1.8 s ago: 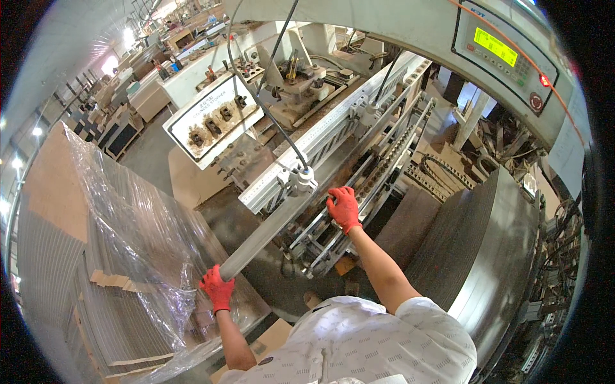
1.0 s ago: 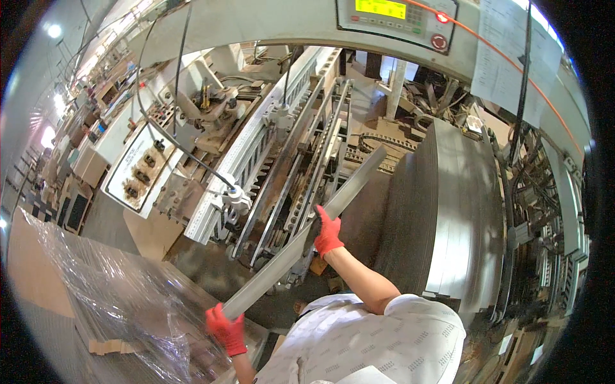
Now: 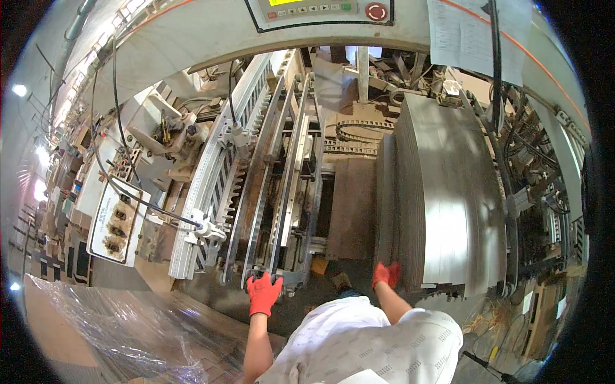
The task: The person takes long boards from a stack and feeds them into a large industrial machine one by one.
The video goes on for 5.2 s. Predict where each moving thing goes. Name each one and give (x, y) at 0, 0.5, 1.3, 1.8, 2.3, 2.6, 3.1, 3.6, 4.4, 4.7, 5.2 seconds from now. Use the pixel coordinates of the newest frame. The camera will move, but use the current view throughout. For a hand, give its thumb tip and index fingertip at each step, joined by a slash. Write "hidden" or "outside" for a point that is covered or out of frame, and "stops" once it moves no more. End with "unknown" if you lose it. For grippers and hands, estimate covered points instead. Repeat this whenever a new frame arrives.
left hand: (281, 280)/(269, 278) (280, 282)/(265, 283) (272, 275)/(267, 279) (273, 274)/(270, 277) (274, 272)/(273, 278) (282, 267)/(275, 270) (280, 265)/(276, 272) (196, 311)/(188, 310) (87, 351)/(99, 381) (87, 353)/(101, 380) unknown
right hand: (380, 263)/(393, 266) (353, 259)/(352, 249) (375, 311)/(379, 305) (377, 282)/(392, 279) (362, 274)/(366, 267) (319, 235)/(313, 223) (254, 257)/(254, 254) (258, 256)/(258, 249) (263, 251)/(269, 242) (256, 253)/(261, 246) (261, 253)/(261, 246)

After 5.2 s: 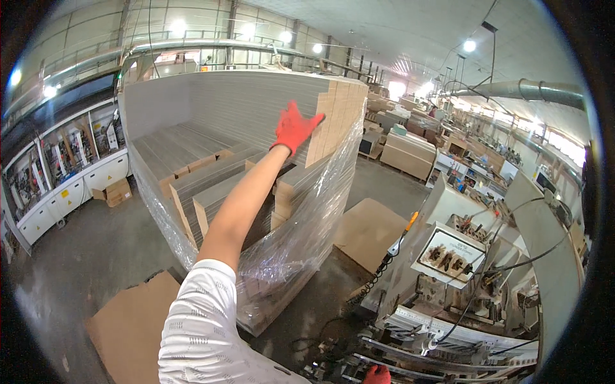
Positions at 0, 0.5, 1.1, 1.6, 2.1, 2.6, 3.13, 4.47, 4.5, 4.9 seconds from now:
long gray board: hidden (261, 88) (318, 191) (354, 334) (369, 360) (397, 343) (393, 345) stops
left hand: (323, 123)/(294, 107) (306, 84)/(289, 83) (351, 238)/(346, 214) (279, 216)/(282, 196) (249, 282)/(251, 277) (277, 287)/(278, 281) (288, 303)/(285, 277) (301, 315)/(302, 295) stops
right hand: (373, 368)/(378, 367) (374, 367)/(375, 370) (366, 349)/(372, 343) outside outside/(432, 383) (408, 356)/(410, 354) (410, 361)/(414, 357) (403, 375)/(406, 374) stops

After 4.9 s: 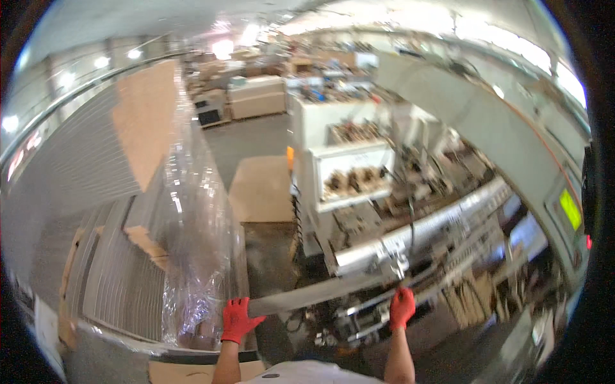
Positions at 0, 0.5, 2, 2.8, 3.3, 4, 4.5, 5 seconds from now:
long gray board: (370, 279) (367, 274) (439, 327) (452, 346) (456, 353) (409, 344) (405, 346) (443, 345)
left hand: (262, 319)/(248, 302) (260, 316)/(247, 297) (351, 366)/(354, 350) (324, 343)/(325, 324) (252, 326)/(249, 307) (351, 336)/(352, 323) (344, 330)/(342, 317) (354, 329)/(355, 321)
right hand: (397, 294)/(400, 292) (397, 293)/(400, 289) (411, 330)/(429, 337) (417, 357)/(429, 354) outside/(404, 383) (361, 374)/(369, 382) (348, 372)/(353, 375) (389, 379)/(405, 376)

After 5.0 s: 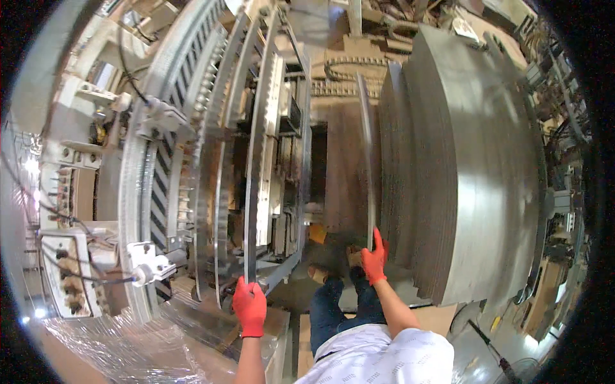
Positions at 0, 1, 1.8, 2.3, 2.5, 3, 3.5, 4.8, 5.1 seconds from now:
long gray board: hidden hidden hidden hidden hidden outside (199, 305) (200, 249) (200, 252)
left hand: (254, 287)/(246, 279) (262, 275)/(263, 270) unknown
right hand: (364, 250)/(375, 228) (375, 197)/(377, 186) (248, 267)/(242, 260) (241, 277)/(240, 271) (242, 277)/(243, 271) (222, 340)/(202, 322) (231, 193)/(234, 196) (212, 196)/(211, 179) (213, 193)/(212, 178)

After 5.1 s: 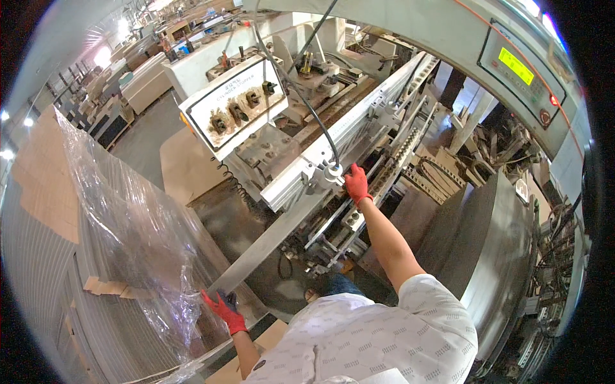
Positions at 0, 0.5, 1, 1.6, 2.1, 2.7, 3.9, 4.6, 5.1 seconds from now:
long gray board: (309, 202) (311, 200) (312, 199) (310, 199) (307, 198) (348, 220) hidden hidden hidden
left hand: (216, 295)/(203, 290) (238, 288)/(218, 275) (234, 287)/(218, 277) (232, 287)/(217, 276) (232, 284)/(220, 273) (257, 326)/(239, 309) (325, 281)/(316, 261) (25, 190)/(19, 227) (27, 225)/(17, 230)
right hand: (347, 175)/(352, 167) (357, 201)/(356, 196) (357, 200)/(357, 195) (356, 200)/(356, 195) (321, 213)/(314, 216) (332, 234)/(327, 239) (413, 261)/(421, 255) (328, 243)/(325, 241) (328, 245)/(326, 242)

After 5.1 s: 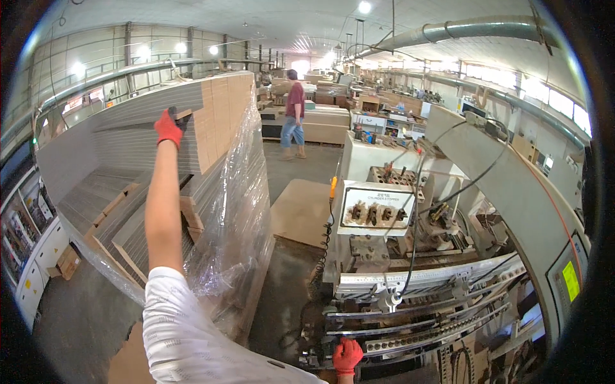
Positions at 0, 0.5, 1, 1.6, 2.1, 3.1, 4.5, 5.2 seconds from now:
long gray board: (147, 125) (187, 191) (257, 291) (305, 326) (361, 313) (359, 309) (363, 309) (364, 307)
left hand: (178, 118)/(168, 109) (241, 231)/(219, 206) (213, 274)/(222, 251) (182, 265)/(193, 250) (220, 301)/(222, 292) (237, 303)/(232, 291) (256, 307)/(257, 292) (269, 311)/(269, 292)
right hand: (342, 345)/(343, 343) (333, 333)/(339, 322) (372, 349)/(367, 335) (414, 349)/(407, 348) (387, 316)/(397, 315) (388, 318)/(400, 310) (382, 334)/(384, 330) (381, 334)/(383, 329)

